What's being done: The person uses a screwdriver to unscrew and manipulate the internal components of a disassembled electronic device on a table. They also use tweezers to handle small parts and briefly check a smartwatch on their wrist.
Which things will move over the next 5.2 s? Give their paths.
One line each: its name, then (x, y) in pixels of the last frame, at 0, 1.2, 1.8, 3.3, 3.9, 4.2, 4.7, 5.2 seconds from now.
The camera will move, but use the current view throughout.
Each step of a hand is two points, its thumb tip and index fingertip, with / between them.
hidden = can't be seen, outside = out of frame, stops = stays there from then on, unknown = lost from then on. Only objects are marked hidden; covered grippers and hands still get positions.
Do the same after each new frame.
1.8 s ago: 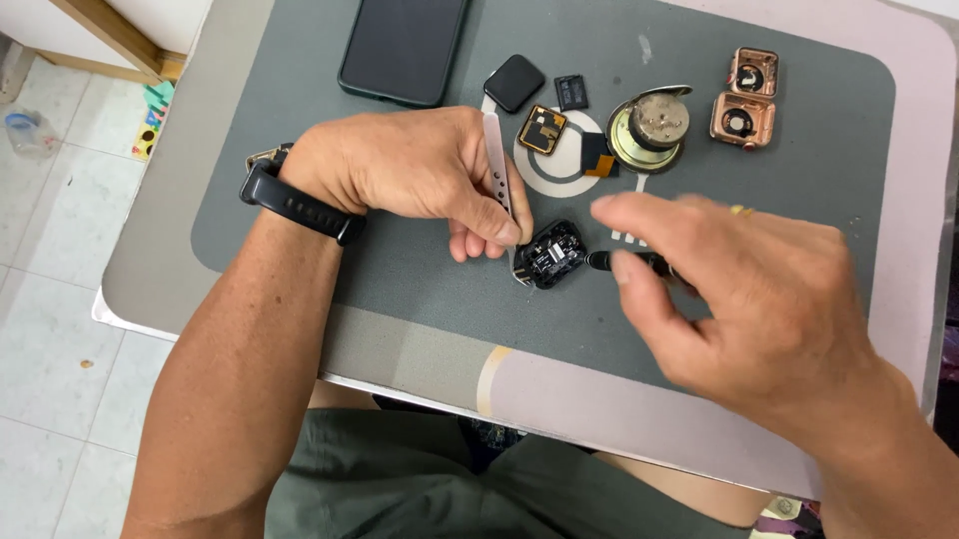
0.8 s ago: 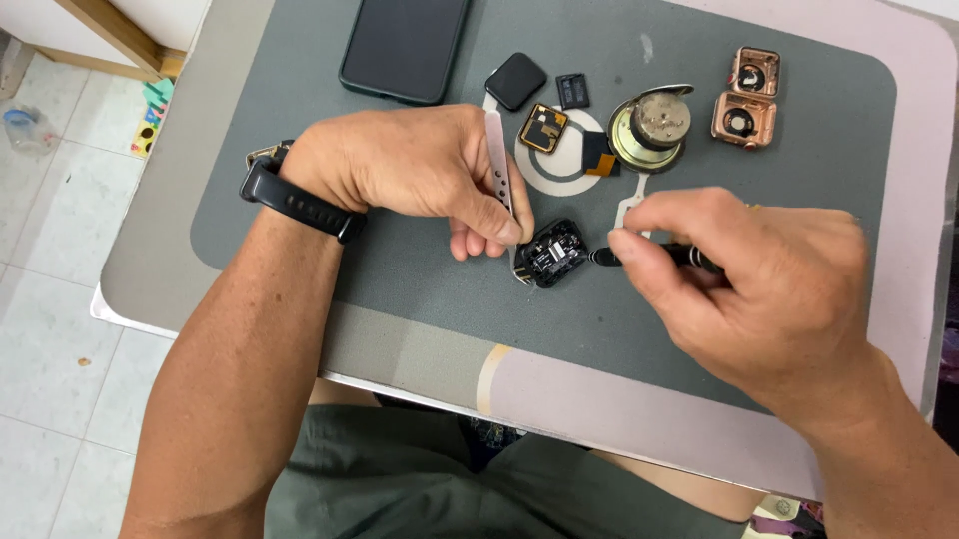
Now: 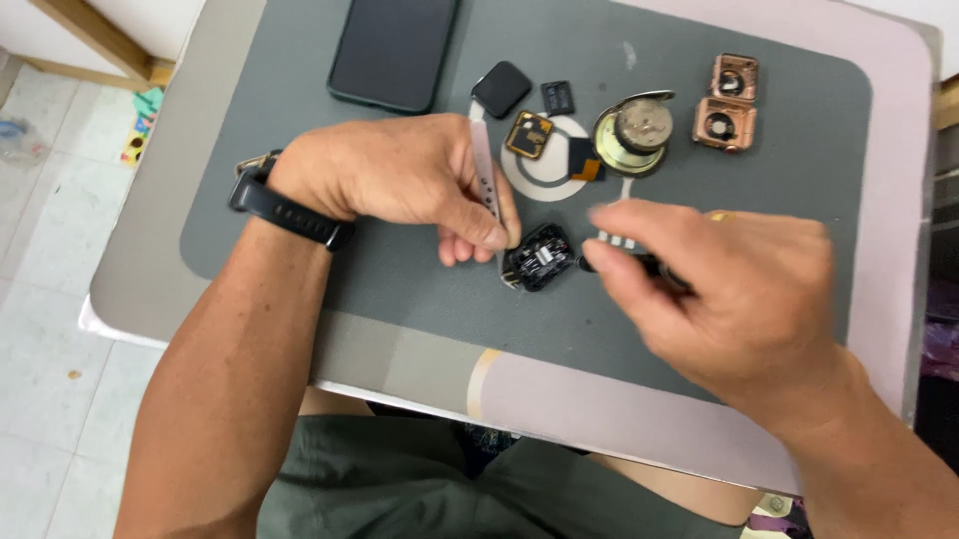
right hand: (606, 228)/(604, 218) (631, 246)/(601, 206) (620, 241)/(600, 211) (626, 247)/(591, 216) (621, 250)/(588, 214) (620, 234)/(599, 215) (631, 250)/(598, 204) (615, 228)/(610, 226)

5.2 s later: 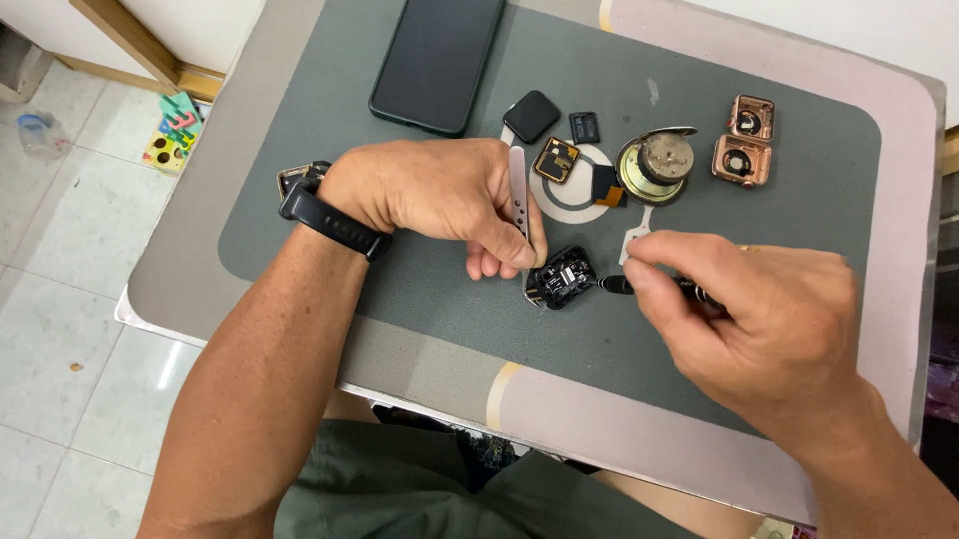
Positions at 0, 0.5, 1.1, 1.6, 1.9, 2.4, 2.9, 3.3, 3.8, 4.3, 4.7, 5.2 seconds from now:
black precision screwdriver: (674, 286) (666, 285) (677, 288) (662, 289) (673, 286) (658, 290) (673, 290) (666, 285) (661, 291) (676, 288) (653, 288) (649, 292)
right hand: (645, 253)/(641, 251) (656, 261)/(639, 228) (649, 254)/(646, 243) (655, 273)/(630, 233) (648, 256)/(635, 240) (656, 269)/(627, 239) (649, 256)/(637, 244) (639, 261)/(634, 226) (645, 262)/(634, 246) (639, 262)/(637, 232) (648, 287)/(626, 234) (635, 268)/(621, 241)

